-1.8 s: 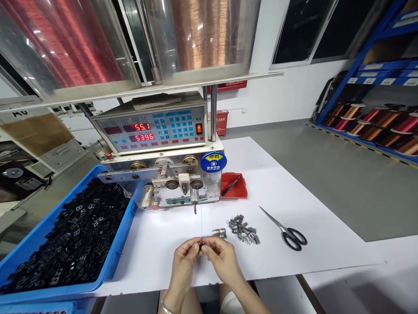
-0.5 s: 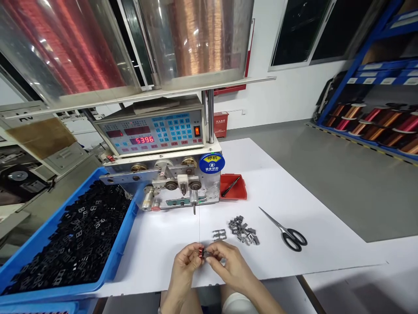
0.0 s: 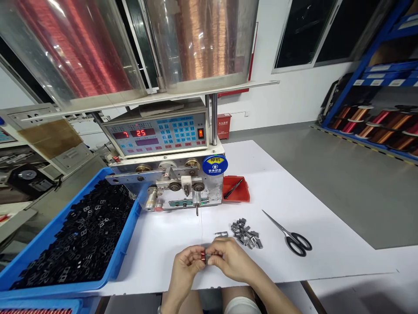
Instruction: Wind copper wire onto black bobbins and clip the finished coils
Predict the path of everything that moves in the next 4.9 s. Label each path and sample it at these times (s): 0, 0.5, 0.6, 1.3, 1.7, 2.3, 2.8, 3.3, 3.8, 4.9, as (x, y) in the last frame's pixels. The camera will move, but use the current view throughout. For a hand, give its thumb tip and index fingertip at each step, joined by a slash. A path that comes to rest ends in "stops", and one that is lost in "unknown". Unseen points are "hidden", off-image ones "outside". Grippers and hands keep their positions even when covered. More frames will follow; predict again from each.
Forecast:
red wound coil on black bobbin: (203, 256) (204, 254) (206, 250) (210, 249) (212, 248) (214, 245) (211, 251) (209, 255) (207, 257) (178, 241)
black-handled scissors: (289, 236) (289, 236) (289, 236) (289, 236) (289, 236) (289, 236) (289, 236) (291, 237) (243, 249) (293, 237)
left hand: (207, 259)/(204, 249) (208, 258)/(205, 248) (206, 255)/(204, 245) (208, 244)/(209, 250) (207, 243)/(209, 240) (218, 241)/(217, 246) (215, 238)/(215, 249) (213, 241)/(211, 253) (213, 245)/(211, 255) (177, 234)/(178, 237)
right hand: (210, 258)/(207, 260) (205, 259)/(207, 253) (205, 256)/(204, 250) (209, 252)/(215, 251) (211, 253)/(218, 254) (213, 249)/(214, 245) (258, 225)/(254, 221) (300, 242)/(290, 238) (260, 259)/(247, 246) (299, 240)/(298, 240)

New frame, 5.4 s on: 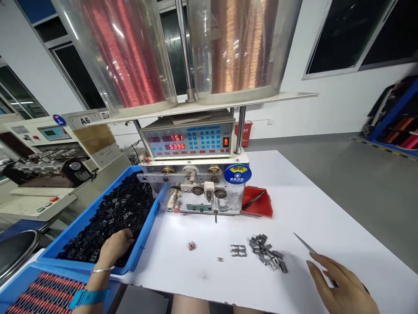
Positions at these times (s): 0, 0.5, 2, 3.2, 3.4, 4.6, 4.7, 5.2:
black-handled scissors: (321, 262) (333, 271) stops
small black bobbin: hidden (150, 236) (216, 224) (216, 217) stops
left hand: (130, 238)/(132, 237) (148, 237)/(146, 238) (216, 226)/(220, 222) (215, 218)/(208, 204) (215, 218)/(208, 205) (214, 215)/(208, 207) (214, 215)/(209, 210) (212, 215)/(208, 221)
right hand: (310, 263)/(310, 256) (256, 270)/(250, 263) (223, 212)/(215, 200) (216, 225)/(217, 236) (216, 223)/(218, 235) (235, 206)/(232, 216) (227, 210)/(227, 222) (219, 218)/(217, 205)

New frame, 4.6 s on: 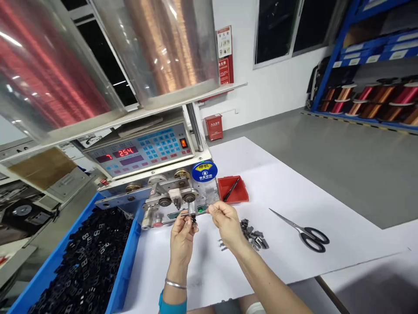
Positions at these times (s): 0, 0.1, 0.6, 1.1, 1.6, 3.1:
left hand: (192, 220)/(187, 212) (192, 220)/(188, 215) (192, 219)/(190, 226) (190, 210)/(185, 217) (190, 215)/(184, 224) (188, 209)/(183, 219)
right hand: (208, 205)/(209, 215) (202, 210)/(206, 222) (199, 221)/(195, 207) (199, 217)/(190, 204) stops

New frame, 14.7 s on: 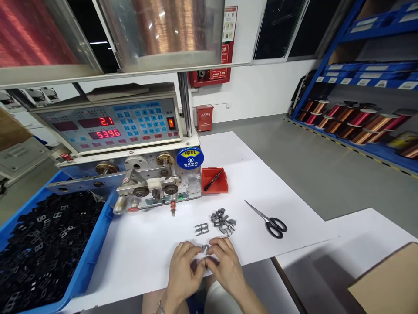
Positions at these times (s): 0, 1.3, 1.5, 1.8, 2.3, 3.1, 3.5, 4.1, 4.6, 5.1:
grey U-shaped core piece: (205, 249) (201, 237) (201, 238) (200, 237) (200, 237) (200, 237) (200, 237) (200, 237) (200, 237) hidden
grey U-shaped core piece: hidden (220, 235) (220, 241) (219, 240) (209, 250) (207, 236) (207, 236) (207, 236) (207, 236) hidden
grey U-shaped core piece: hidden hidden hidden hidden hidden hidden (219, 230) (223, 258) (218, 242) (216, 238)
left hand: (201, 258)/(203, 252) (198, 241)/(198, 239) (197, 241)/(198, 240) (196, 241)/(198, 241) (198, 242)/(199, 243) (198, 245)/(202, 246) (199, 245)/(202, 247) (198, 245)/(203, 247) (192, 237)/(193, 239) (172, 197)/(171, 204)
right hand: (211, 255)/(208, 257) (226, 238)/(220, 236) (231, 247)/(222, 242) (218, 241)/(225, 244) (214, 245)/(208, 248) (215, 232)/(210, 229) (216, 231)/(215, 228) (223, 255)/(220, 241) (219, 240)/(217, 239) (174, 210)/(169, 216)

